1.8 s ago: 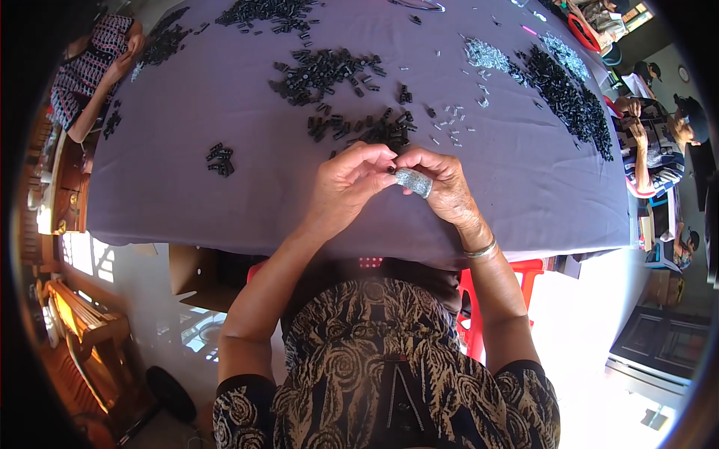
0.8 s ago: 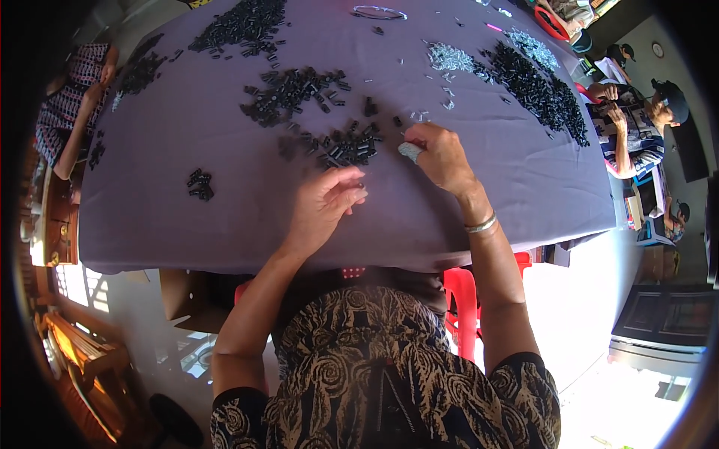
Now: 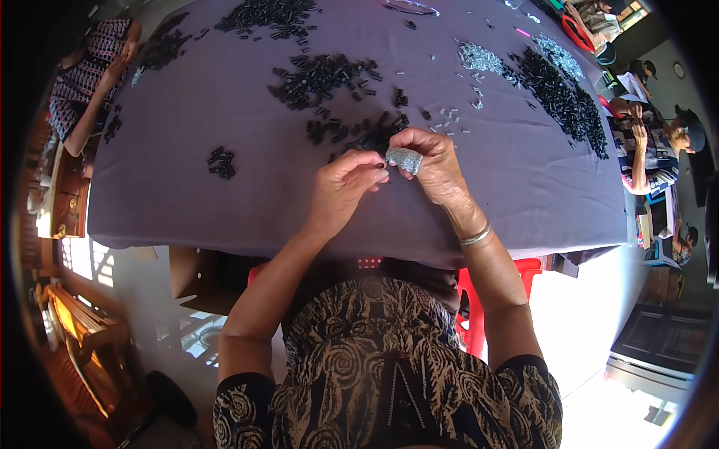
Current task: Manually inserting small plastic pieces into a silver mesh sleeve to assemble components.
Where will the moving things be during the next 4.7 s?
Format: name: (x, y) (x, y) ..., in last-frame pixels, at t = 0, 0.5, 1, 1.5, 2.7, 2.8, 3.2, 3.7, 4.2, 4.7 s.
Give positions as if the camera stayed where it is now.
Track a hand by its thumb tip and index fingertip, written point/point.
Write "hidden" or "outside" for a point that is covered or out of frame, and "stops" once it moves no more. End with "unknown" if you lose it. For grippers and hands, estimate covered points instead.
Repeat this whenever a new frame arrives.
small black plastic tube: (382, 166) (379, 168) hidden hidden (353, 148) (352, 148) (352, 146) (353, 146) (358, 147) (358, 152)
left hand: (380, 172)/(382, 160) (378, 174)/(379, 162) (380, 178)/(376, 158) (383, 183)/(383, 165) (355, 155)/(349, 144) (355, 155)/(350, 145) (354, 155)/(350, 144) (354, 154)/(350, 141) (358, 156)/(355, 142) (359, 159)/(355, 147)
right hand: (391, 156)/(390, 153) (388, 160)/(387, 156) (381, 173)/(385, 170) (381, 167)/(385, 170) (384, 70)/(382, 64) (380, 72)/(379, 66) (376, 83)/(377, 77) (363, 130)/(360, 131) (372, 142)/(367, 131) (365, 138)/(363, 137)

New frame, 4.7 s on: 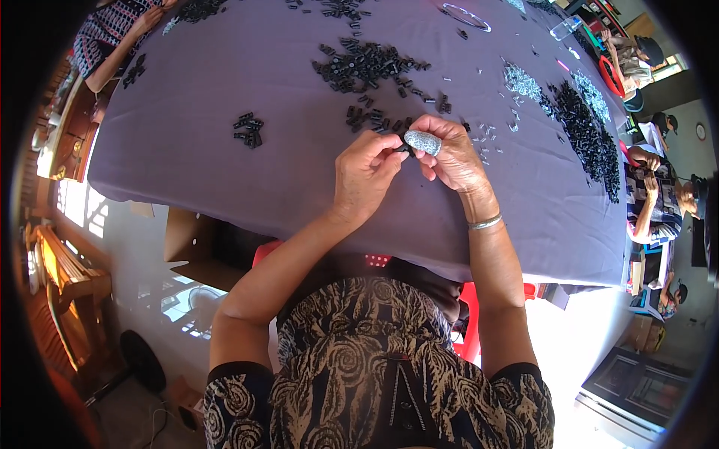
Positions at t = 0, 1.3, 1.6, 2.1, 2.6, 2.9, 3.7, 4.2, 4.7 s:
small black plastic tube: (402, 148) (401, 145) (406, 146) (409, 160) hidden hidden hidden (282, 143) (277, 140)
left hand: (401, 155)/(400, 143) (400, 154)/(399, 142) (406, 157)/(406, 141) (412, 170)/(413, 154) (399, 162)/(409, 154) (393, 161)/(405, 162) (378, 182)/(385, 166) (280, 147)/(281, 132) (314, 151)/(318, 132)
right hand: (413, 137)/(410, 135) (429, 116)/(413, 139) (431, 120)/(401, 155) (418, 146)/(406, 171) (390, 162)/(371, 178) (386, 166)/(368, 182) (387, 154)/(372, 187) (431, 129)/(430, 122) (412, 165)/(405, 154)

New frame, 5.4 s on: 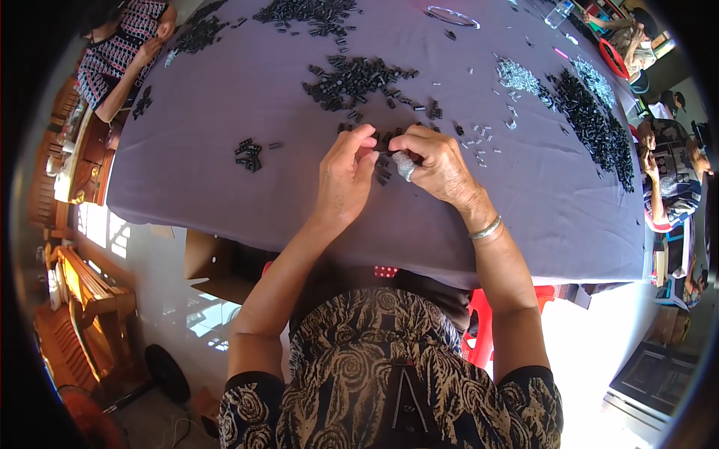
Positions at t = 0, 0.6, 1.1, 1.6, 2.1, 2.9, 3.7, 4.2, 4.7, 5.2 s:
small black plastic tube: hidden (380, 150) (394, 165) (409, 176) (405, 173) (374, 151) (381, 156) (386, 159) (392, 162) (392, 166)
left hand: (375, 155)/(373, 132) (382, 162)/(385, 149) (392, 173)/(397, 160) (407, 184)/(412, 173) (404, 181)/(405, 167) (375, 158)/(375, 146) unknown
right hand: (407, 155)/(398, 145) (424, 126)/(427, 116) (488, 138)/(486, 132) (462, 143)/(463, 141) (412, 163)/(412, 156) (437, 148)/(424, 139) (418, 147)/(415, 141) (414, 149)/(414, 142) (402, 155)/(398, 150) (399, 161)/(397, 159)

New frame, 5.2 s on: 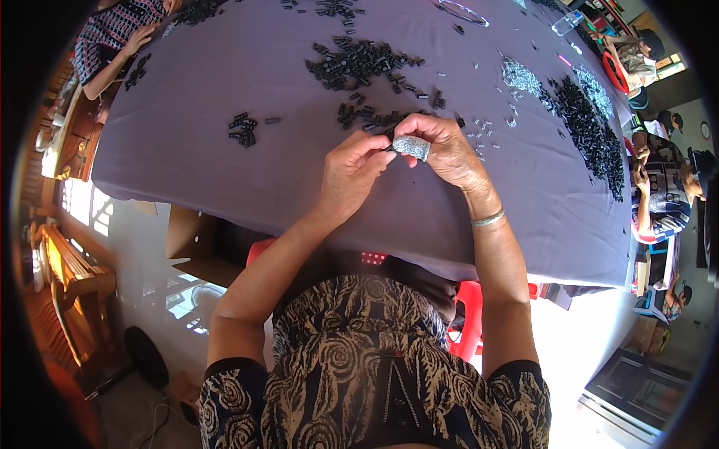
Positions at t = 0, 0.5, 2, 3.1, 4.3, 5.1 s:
small black plastic tube: (390, 147) (387, 145) hidden (307, 119) (264, 133) (264, 133)
left hand: (390, 157)/(392, 144) (388, 153)/(391, 142) (390, 162)/(404, 162) (308, 126)/(304, 117) (372, 138)/(385, 121) (394, 152)/(395, 124)
right hand: (398, 142)/(396, 141) (394, 141)/(391, 136) (383, 165)/(388, 187) (424, 115)/(423, 133) (422, 148)/(421, 143) (400, 147)/(407, 137)

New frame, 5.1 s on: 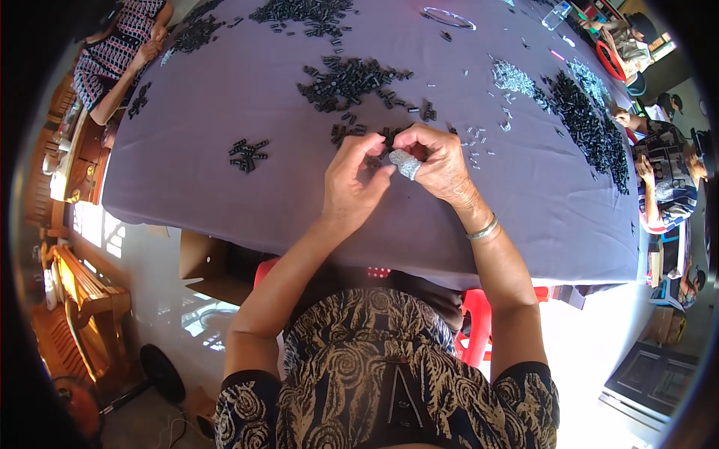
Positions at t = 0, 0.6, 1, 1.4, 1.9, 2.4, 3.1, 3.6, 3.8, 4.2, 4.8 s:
small black plastic tube: (388, 154) (382, 150) (381, 147) (393, 154) (399, 160) (393, 159) (378, 144) (375, 143) (375, 142) (386, 147) (389, 149)
left hand: (385, 165)/(382, 138) (381, 159)/(379, 144) (383, 155)/(386, 143) (392, 163)/(392, 149) (398, 167)/(398, 154) (396, 165)/(398, 154) (379, 151)/(378, 138) (377, 150)/(373, 137) (376, 151)/(373, 138) (385, 156)/(384, 142) (389, 160)/(388, 148)
right hand: (391, 160)/(397, 149) (456, 109)/(453, 109) (482, 164)/(485, 160) (478, 168)/(482, 166) (408, 158)/(407, 153) (400, 153)/(402, 147) (442, 158)/(443, 156) (419, 142)/(417, 136) (411, 143)/(413, 135) (408, 137)/(406, 133) (401, 147)/(394, 138)

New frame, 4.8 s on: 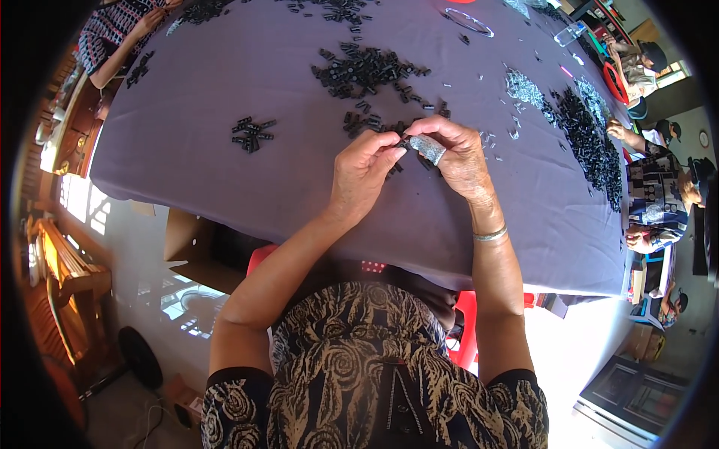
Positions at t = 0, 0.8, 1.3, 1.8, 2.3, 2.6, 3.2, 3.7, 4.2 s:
left hand: (400, 153)/(399, 142) (401, 150)/(405, 141) (404, 159)/(408, 147) (399, 161)/(412, 143) (392, 161)/(400, 169) (388, 164)/(394, 173) (394, 154)/(401, 155) (321, 134)/(317, 121) (305, 132)/(306, 112)
right hand: (414, 142)/(409, 132) (416, 147)/(411, 133) (442, 121)/(409, 168) (415, 142)/(394, 179) (392, 163)/(386, 196) (385, 168)/(382, 202) (403, 150)/(388, 187) (445, 113)/(433, 125) (453, 164)/(454, 158)

